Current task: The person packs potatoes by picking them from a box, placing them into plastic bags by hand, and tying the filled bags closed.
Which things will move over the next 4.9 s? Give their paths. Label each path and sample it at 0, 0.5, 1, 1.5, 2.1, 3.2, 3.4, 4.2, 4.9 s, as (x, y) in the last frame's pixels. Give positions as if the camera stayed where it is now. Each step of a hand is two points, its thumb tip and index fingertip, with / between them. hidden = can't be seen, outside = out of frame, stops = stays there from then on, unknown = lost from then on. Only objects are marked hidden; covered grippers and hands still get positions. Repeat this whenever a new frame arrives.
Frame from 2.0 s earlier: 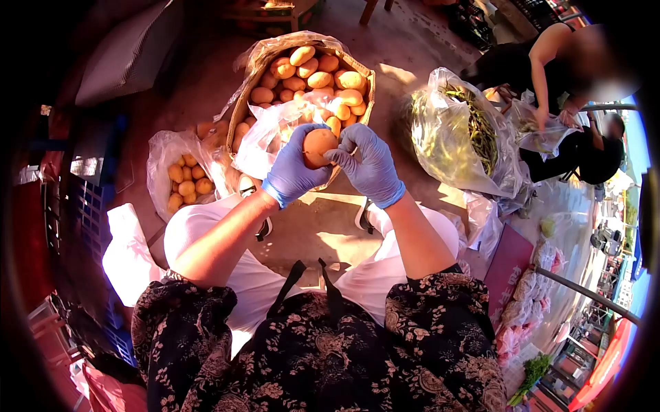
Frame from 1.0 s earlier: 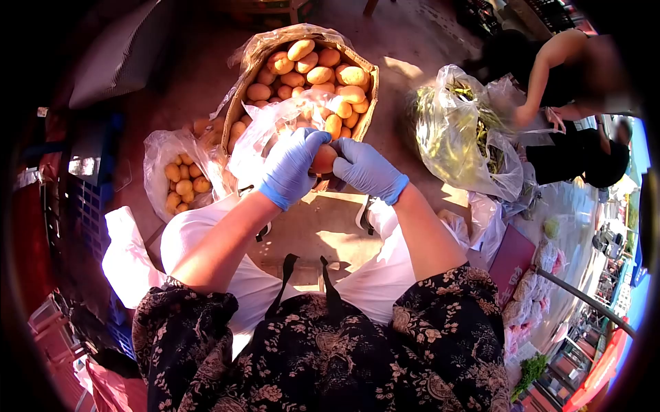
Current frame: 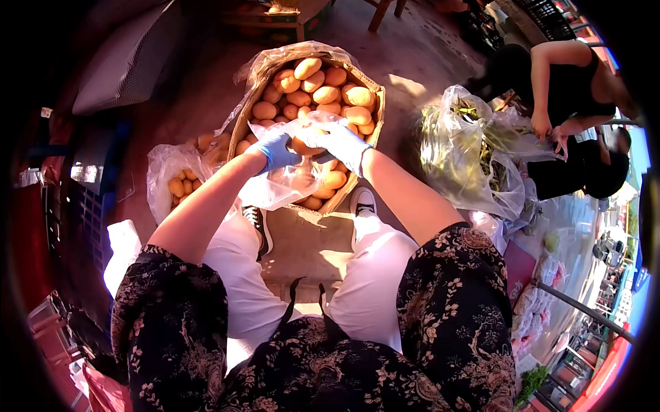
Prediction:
oval potato: (305, 143) (290, 134) (290, 140) stops
round potato: (359, 96) (355, 87) (361, 101) (360, 118) (277, 142) (279, 165) stops
oval potato: hidden hidden hidden (366, 98) (359, 105) (373, 137) (395, 141) (405, 145) (404, 147)
left hand: (297, 161)/(295, 144) (292, 146)/(287, 123) (363, 122)/(346, 95) (344, 131)/(344, 107) (279, 150)/(274, 129) (360, 144)/(363, 130) (382, 150)/(387, 141) (397, 147)/(396, 145) (400, 148)/(396, 144)
right hand: (306, 137)/(305, 129) (354, 94)/(358, 80) (367, 95)/(358, 96) (356, 127)/(368, 106) (362, 114)/(360, 101) (372, 145)/(371, 123) (393, 150)/(395, 128) (403, 152)/(403, 136) (404, 157)/(406, 134)

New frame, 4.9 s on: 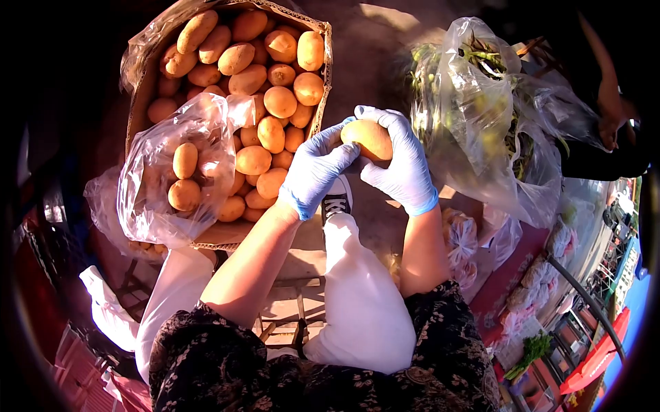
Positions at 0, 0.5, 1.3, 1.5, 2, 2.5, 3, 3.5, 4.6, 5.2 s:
oval potato: (367, 139) (360, 142) (358, 135) (356, 138) (359, 150) (355, 150) (354, 144) (155, 169) (156, 178) (156, 178)
oval potato: (253, 160) (253, 160) (253, 160) (253, 160) (253, 160) (253, 160) (253, 160) (253, 160) (310, 148) (349, 142)
left hand: (356, 144)/(355, 127) (336, 160)/(347, 138) (332, 144)/(334, 131) (340, 147)/(340, 132) (330, 153)/(339, 146) (337, 163)/(335, 159) (331, 162)/(328, 144) (174, 170)/(145, 155) (298, 172)/(298, 140) (333, 189)/(324, 147)
right hand: (367, 157)/(367, 115) (359, 154)/(361, 117) (357, 151)/(355, 112) (355, 155)/(352, 116) (358, 163)/(354, 128) (348, 165)/(347, 131) (367, 131)/(349, 120) (249, 147)/(252, 134) (304, 135)/(301, 126) (364, 108)/(335, 124)

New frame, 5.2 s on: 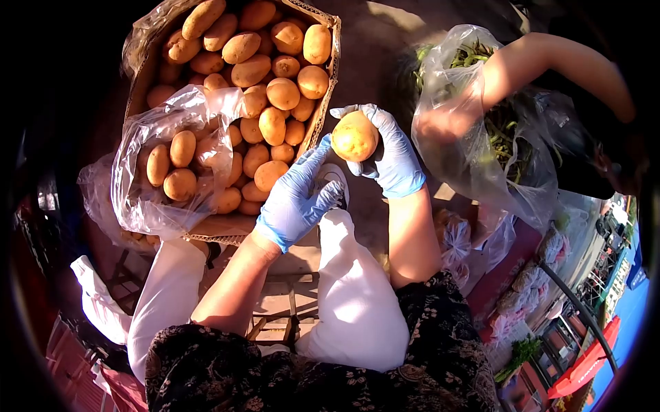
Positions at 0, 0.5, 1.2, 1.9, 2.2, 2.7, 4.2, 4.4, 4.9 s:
oval potato: (354, 137) (169, 157) (153, 143) (140, 131) stops
large oval potato: (283, 93) (276, 91) (270, 124) (300, 138) (300, 139) (283, 126) (156, 135) stops
oval potato: hidden hidden hidden hidden hidden hidden (255, 136) (270, 135) (269, 136)
left hand: (336, 184)/(329, 141) (179, 159)/(154, 139) (158, 151)/(149, 131) (265, 162)/(275, 126) (270, 149)/(279, 131) (254, 151)/(244, 117) (258, 146)/(257, 114) (247, 136)/(258, 121) (257, 149)/(267, 119)
right hand: (374, 104)/(342, 118) (265, 93)/(258, 79) (275, 145)/(247, 104) (293, 155)/(274, 117) (298, 156)/(278, 120) (277, 127)/(269, 100) (274, 133)/(267, 110) (289, 149)/(279, 106) (275, 161)/(270, 106)

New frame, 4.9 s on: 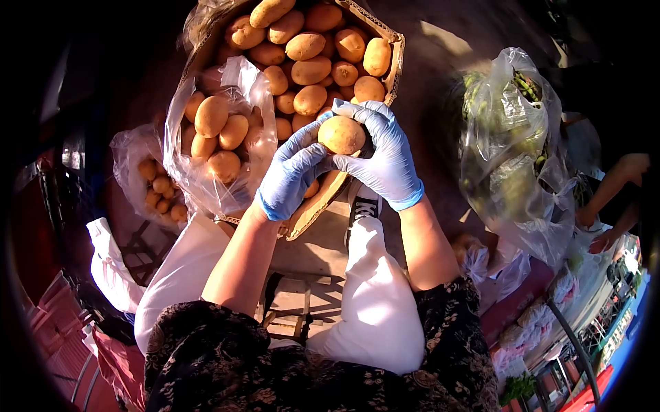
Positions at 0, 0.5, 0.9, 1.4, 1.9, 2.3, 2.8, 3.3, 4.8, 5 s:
oval potato: (341, 135) (326, 137) (257, 136) (196, 140) (194, 175) stops
long potato: hidden hidden (322, 127) (319, 133) (327, 132) (321, 128) (227, 120) (251, 93) stops
long potato: (309, 100) (309, 100) (309, 100) (309, 100) (309, 100) (309, 100) (309, 100) (304, 103) (374, 138) (378, 139)
left hand: (322, 146)/(330, 120) (323, 151)/(325, 120) (235, 145)/(235, 117) (198, 160)/(204, 146) (308, 158)/(305, 113) (309, 143)/(307, 107) (232, 133)/(203, 117) (207, 138)/(211, 113) (358, 144)/(361, 117) (354, 143)/(358, 116)
right hand: (334, 160)/(343, 108) (321, 156)/(322, 107) (321, 123)/(324, 100) (323, 130)/(318, 117) (323, 162)/(323, 103) (320, 152)/(340, 78) (285, 114)/(300, 88) (313, 103)/(305, 85) (367, 162)/(368, 123) (368, 166)/(370, 117)

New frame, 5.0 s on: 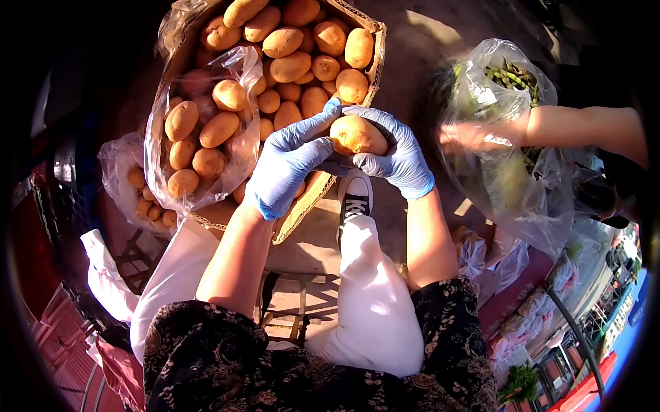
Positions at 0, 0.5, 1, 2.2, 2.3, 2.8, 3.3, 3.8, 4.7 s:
long potato: (358, 136) (349, 147) (350, 144) (375, 119) (365, 120) (197, 106) (211, 107) (205, 115) (205, 115)
large round potato: (288, 116) (288, 116) (288, 116) (288, 116) (288, 116) (288, 116) (282, 122) (297, 116) (339, 126)
left hand: (332, 142)/(337, 112) (317, 155)/(330, 127) (327, 148)/(333, 126) (331, 154)/(340, 144) (331, 145)/(331, 120) (201, 123)/(185, 85) (211, 114)/(199, 85) (250, 140)/(254, 100) (306, 145)/(314, 116)
right hand: (349, 166)/(349, 112) (339, 172)/(335, 120) (339, 173)/(334, 121) (414, 98)/(356, 107) (396, 95)/(352, 99) (301, 117)/(301, 100) (276, 136)/(288, 104) (309, 118)/(294, 88) (365, 119)/(337, 99)

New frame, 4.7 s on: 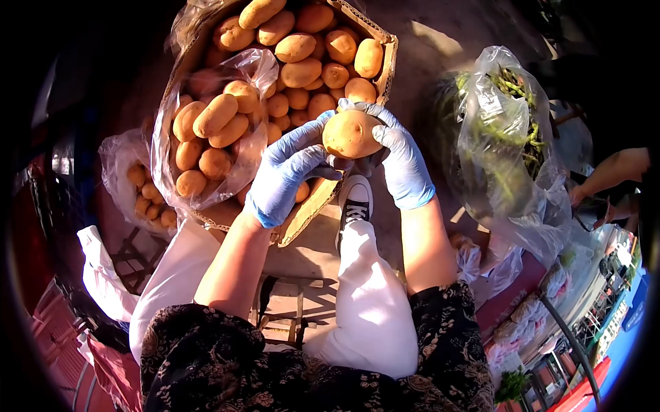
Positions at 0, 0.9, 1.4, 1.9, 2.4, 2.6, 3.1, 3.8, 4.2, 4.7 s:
clear plastic bag: (213, 132) (213, 132) (213, 132) (213, 132) (213, 132) (213, 132) (209, 132) (173, 151) (180, 205) (266, 158)
large round potato: (353, 134) (339, 134) (357, 137) (332, 146) (200, 162) (192, 155) (201, 151) hidden hidden hidden
left hand: (321, 150)/(329, 123) (323, 152)/(326, 124) (328, 146)/(339, 135) (305, 158)/(319, 139) (137, 166)/(149, 151) (152, 164)/(151, 152) (175, 170)/(141, 163) (130, 192)/(133, 188) (83, 199)/(92, 198) (181, 174)/(186, 189)
right hand: (379, 129)/(352, 108) (355, 128)/(339, 111) (379, 126)/(356, 115) (349, 132)/(333, 122) (203, 136)/(192, 148) (193, 144)/(189, 146) (211, 132)/(231, 56) (187, 40)/(166, 65) (529, 81)/outside (404, 89)/(400, 106)

